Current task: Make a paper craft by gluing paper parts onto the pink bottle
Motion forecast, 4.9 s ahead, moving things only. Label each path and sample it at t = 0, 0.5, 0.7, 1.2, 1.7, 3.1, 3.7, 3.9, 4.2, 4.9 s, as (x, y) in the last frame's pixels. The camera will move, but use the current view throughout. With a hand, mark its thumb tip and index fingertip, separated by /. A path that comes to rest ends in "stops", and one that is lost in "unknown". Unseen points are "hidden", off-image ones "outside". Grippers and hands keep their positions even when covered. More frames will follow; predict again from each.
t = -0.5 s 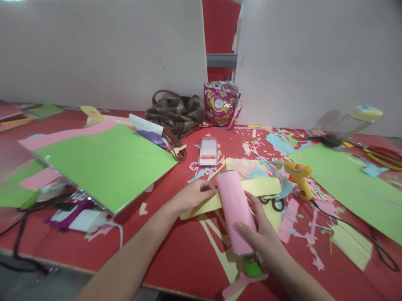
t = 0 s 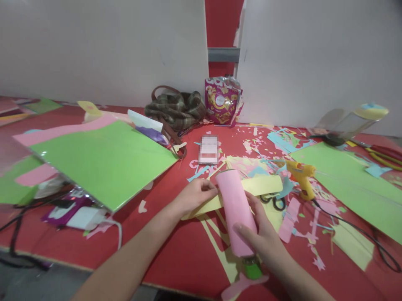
pink paper-wrapped bottle with yellow wings: (237, 214) (239, 214) (239, 214) (236, 217) (236, 219) (235, 218) (236, 219) (234, 215) (237, 200) (237, 194)
left hand: (221, 191)/(219, 196) (220, 190)/(216, 193) (219, 201)/(215, 199) (222, 210)/(223, 209) (224, 212)/(226, 208) (214, 188)/(215, 177) (219, 189)/(220, 181) (220, 186)/(221, 178) (227, 171)/(228, 164) (232, 177)/(236, 159)
right hand: (238, 224)/(245, 194) (241, 220)/(246, 191) (241, 221)/(245, 192) (238, 226)/(241, 195) (238, 228)/(241, 197) (237, 230)/(239, 196) (238, 230)/(239, 196) (237, 228)/(240, 193) (242, 229)/(246, 182) (258, 206)/(258, 196)

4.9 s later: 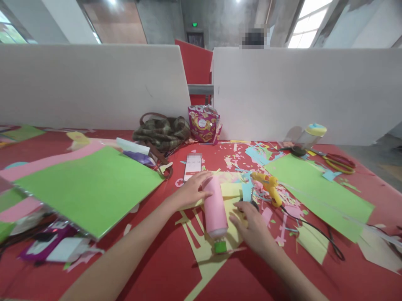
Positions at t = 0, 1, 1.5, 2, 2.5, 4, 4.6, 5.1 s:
pink paper-wrapped bottle with yellow wings: (215, 208) (220, 172) (230, 176) (227, 176) (224, 182) (223, 168) stops
black-handled scissors: (252, 205) (252, 205) (252, 205) (252, 205) (252, 205) (252, 205) (250, 213) (262, 221)
left hand: (211, 193)/(215, 176) (222, 182)/(233, 186) (230, 184)/(238, 186) (221, 188)/(222, 181) (219, 197)/(221, 189) (214, 174)/(213, 163) (240, 212)/(246, 207) (224, 190)/(229, 181)
right hand: (234, 217)/(234, 209) (283, 194)/(285, 193) (282, 196)/(288, 191) (246, 197)/(244, 188) (232, 193)/(230, 181) (241, 167)/(239, 158) (248, 208)/(249, 212) (245, 197)/(237, 192)

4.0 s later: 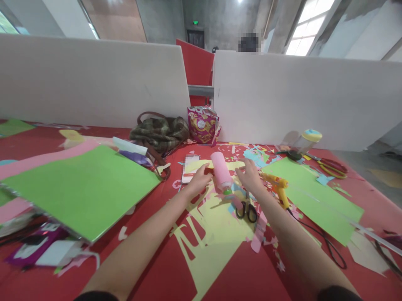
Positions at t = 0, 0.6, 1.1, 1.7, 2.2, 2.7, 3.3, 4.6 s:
pink paper-wrapped bottle with yellow wings: (221, 171) (220, 171) (221, 170) (213, 174) stops
short yellow paper strip: hidden hidden hidden hidden hidden hidden (237, 196) (226, 206)
black-handled scissors: (247, 208) (247, 217) (259, 225) (259, 224) (259, 225) (259, 225) (258, 216) (258, 216)
white smartphone: (190, 167) (190, 167) (190, 167) (192, 167) (187, 156) stops
left hand: (212, 176)/(212, 165) (237, 216)/(244, 211) (222, 193)/(227, 184) (199, 180)/(188, 162) (192, 168)/(188, 153) (192, 176)/(197, 172) (211, 197)/(213, 186) (217, 208)/(217, 214)
right hand: (239, 170)/(237, 161) (245, 211)/(245, 215) (242, 200)/(235, 195) (239, 199)/(239, 198) (242, 201)/(239, 200) (240, 198)/(238, 197) (250, 193)/(247, 189) (241, 204)/(238, 196)

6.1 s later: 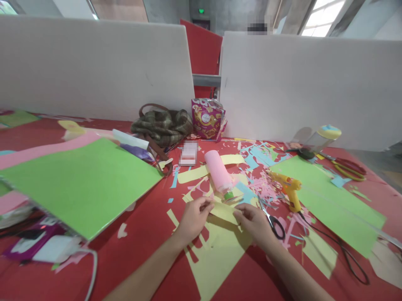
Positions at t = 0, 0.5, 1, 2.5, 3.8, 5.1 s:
short yellow paper strip: (225, 212) (223, 209) (229, 229) (227, 226) (225, 221) (229, 230)
left hand: (215, 205)/(218, 205) (221, 205)/(220, 208) (229, 218)/(226, 221) (226, 217)/(225, 221) (227, 212)/(227, 217) (229, 220)/(230, 229)
right hand: (234, 213)/(234, 216) (232, 212)/(233, 220) (231, 216)/(231, 219) (238, 219)/(233, 222) (234, 228)/(225, 226) (232, 221)/(238, 228)

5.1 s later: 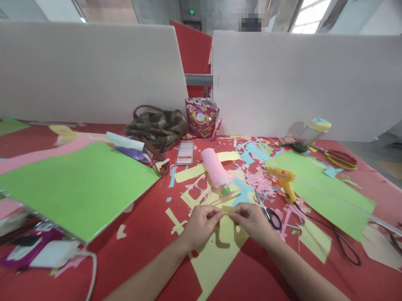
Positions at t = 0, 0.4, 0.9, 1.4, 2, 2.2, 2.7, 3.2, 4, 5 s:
short yellow paper strip: (227, 224) (229, 216) (229, 216) (223, 221) (227, 223) (227, 225) (224, 228) (226, 224) (227, 221) (227, 226)
left hand: (226, 214)/(228, 223) (230, 216)/(225, 225) (231, 220)/(224, 226) (221, 218)/(221, 226) (225, 229)/(225, 227) (229, 230)/(228, 217) (227, 219)/(226, 222) (226, 213)/(228, 215) (224, 214)/(228, 214) (225, 213)/(230, 217)
right hand: (230, 215)/(236, 222) (233, 207)/(238, 215) (232, 210)/(237, 219) (229, 218)/(231, 221) (225, 220)/(232, 229) (228, 219)/(234, 228) (234, 224)/(238, 232) (232, 215)/(236, 224) (231, 215)/(229, 215) (230, 215)/(228, 218)

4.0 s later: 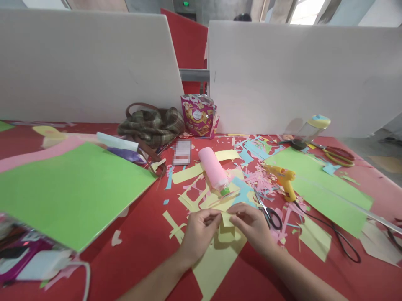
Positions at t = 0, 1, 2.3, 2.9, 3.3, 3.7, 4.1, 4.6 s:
short yellow paper strip: (227, 223) (227, 229) (226, 215) (226, 215) (227, 215) (227, 215) (225, 220) (226, 211)
left hand: (224, 217)/(228, 216) (225, 216)/(230, 219) (220, 209)/(223, 215) (222, 214)/(222, 215) (222, 213)/(222, 217) (222, 211)/(221, 215) (220, 216)/(221, 221) (223, 211)/(224, 216)
right hand: (232, 217)/(229, 217) (230, 216)/(228, 220) (235, 211)/(231, 209) (235, 211)/(233, 212) (235, 210)/(233, 210) (237, 209)/(235, 213) (236, 210)/(233, 215) (227, 216)/(231, 224)

